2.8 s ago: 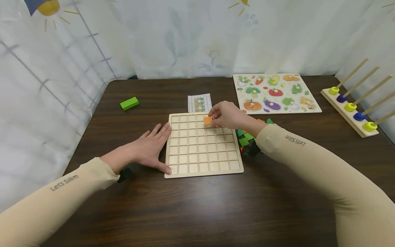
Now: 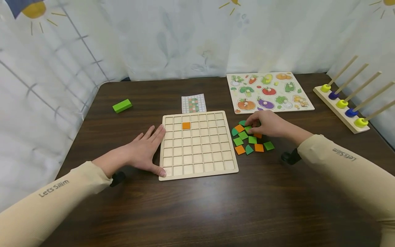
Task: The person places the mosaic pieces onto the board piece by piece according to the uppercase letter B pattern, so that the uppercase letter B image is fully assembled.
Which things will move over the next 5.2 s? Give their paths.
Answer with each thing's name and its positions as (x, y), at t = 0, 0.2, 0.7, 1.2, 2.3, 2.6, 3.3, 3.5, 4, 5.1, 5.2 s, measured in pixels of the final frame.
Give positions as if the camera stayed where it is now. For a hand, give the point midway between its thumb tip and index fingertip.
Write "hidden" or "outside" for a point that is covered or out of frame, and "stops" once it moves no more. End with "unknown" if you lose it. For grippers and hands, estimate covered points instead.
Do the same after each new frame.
light green square tile: (248, 130) (249, 129) (251, 130) (230, 123) (194, 125) stops
right hand: (242, 130) (244, 130) (246, 130) (225, 124) (190, 126) (190, 124) (209, 117) (226, 116) (252, 129) (258, 136) (258, 136)

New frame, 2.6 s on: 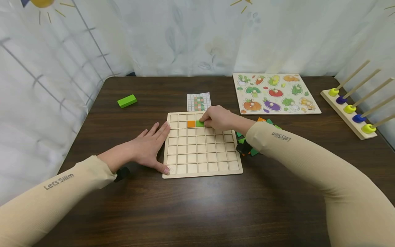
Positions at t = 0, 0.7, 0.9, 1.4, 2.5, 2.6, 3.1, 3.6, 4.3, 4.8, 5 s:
dark green quarter-circle tile: (270, 121) (270, 121) (270, 121) (270, 121) (270, 121) (270, 121) (270, 121) (269, 123) (280, 125) (288, 127) (284, 126)
light green square tile: (277, 127) (277, 127) (277, 127) hidden hidden hidden (283, 129) (296, 135) stops
right hand: (196, 122) (215, 116) (232, 116) (258, 130) (264, 138) (264, 137) (265, 131) (264, 123) (267, 124) (283, 127) (280, 128)

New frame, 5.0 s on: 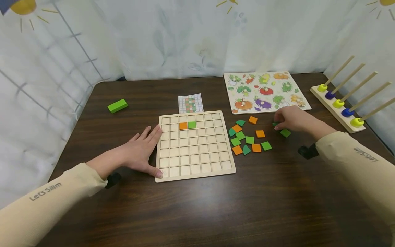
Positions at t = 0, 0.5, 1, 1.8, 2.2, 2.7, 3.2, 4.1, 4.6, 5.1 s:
dark green quarter-circle tile: (275, 124) (266, 127) (236, 116) (200, 125) stops
orange square tile: (260, 134) (260, 134) (260, 134) (260, 134) (260, 134) (260, 134) (260, 134) (260, 133) (260, 131) (227, 127)
right hand: (271, 126) (262, 127) (229, 118) (193, 124) (193, 125) (194, 124) (211, 120) (256, 134) (256, 132) (224, 128)

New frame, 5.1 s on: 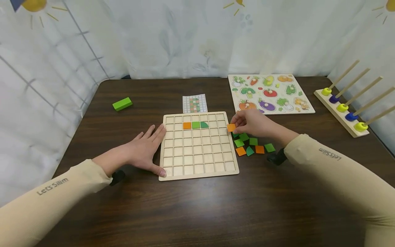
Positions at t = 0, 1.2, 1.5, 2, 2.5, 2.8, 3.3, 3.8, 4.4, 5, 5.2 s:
orange square tile: (231, 128) (205, 132) stops
dark green quarter-circle tile: (245, 124) (245, 124) (245, 124) (245, 124) (245, 124) (245, 124) (245, 124) (245, 124) (238, 122) (213, 134) (212, 132)
right hand: (228, 129) (201, 134) (200, 133) (200, 133) (215, 124) (235, 123) (238, 126) (239, 127) (232, 125) (208, 133) (207, 131)

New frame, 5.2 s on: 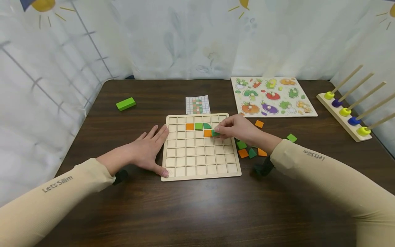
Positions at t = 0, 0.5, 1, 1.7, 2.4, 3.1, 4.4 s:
dark green quarter-circle tile: (215, 133) (217, 133) (210, 140) stops
right hand: (210, 132) (210, 130) (206, 138) (205, 141) (206, 142) (237, 134) (244, 142)

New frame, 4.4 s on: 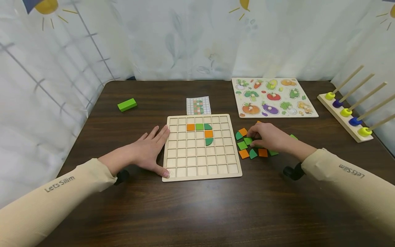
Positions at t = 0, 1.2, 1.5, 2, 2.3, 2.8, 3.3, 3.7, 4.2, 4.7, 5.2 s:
light green square tile: (248, 141) (204, 141) (201, 143) stops
light green square tile: (293, 137) (293, 137) (293, 137) (293, 137) (293, 137) (293, 137) (292, 139) (287, 138) (254, 126) (212, 129) (195, 131)
right hand: (245, 142) (200, 142) (197, 145) (195, 145) (207, 136) (268, 126) (288, 139) (281, 139) (248, 128) (208, 130) (191, 133)

